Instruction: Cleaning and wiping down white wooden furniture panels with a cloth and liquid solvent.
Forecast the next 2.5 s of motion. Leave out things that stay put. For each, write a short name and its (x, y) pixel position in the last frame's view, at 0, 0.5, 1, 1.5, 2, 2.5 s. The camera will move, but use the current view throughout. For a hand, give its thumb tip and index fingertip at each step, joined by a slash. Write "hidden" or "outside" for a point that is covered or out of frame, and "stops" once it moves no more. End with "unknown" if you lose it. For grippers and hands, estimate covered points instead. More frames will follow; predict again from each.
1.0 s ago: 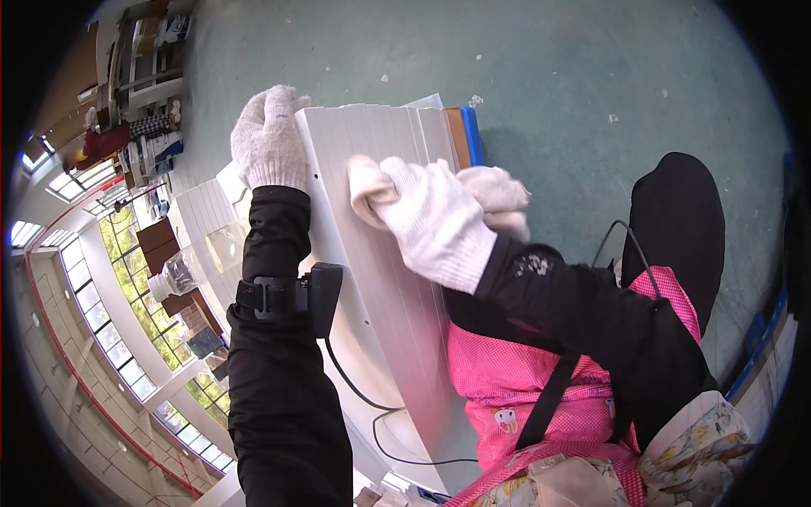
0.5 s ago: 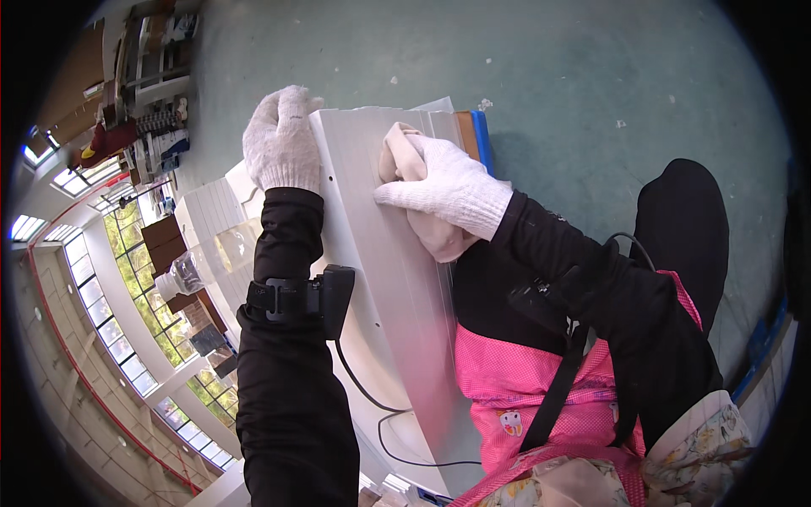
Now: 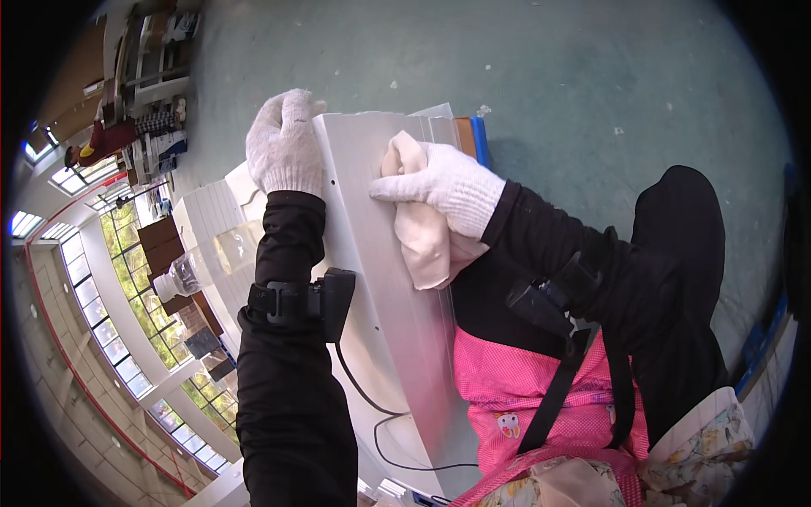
cream wiping cloth: (422, 218) (427, 223) (439, 261) (434, 255) (434, 263) (428, 248)
right hand: (376, 191)/(387, 183) (383, 181)/(392, 182) (403, 222)/(418, 227) (398, 202)/(406, 219) (410, 208)/(418, 223) (398, 190)/(412, 217)

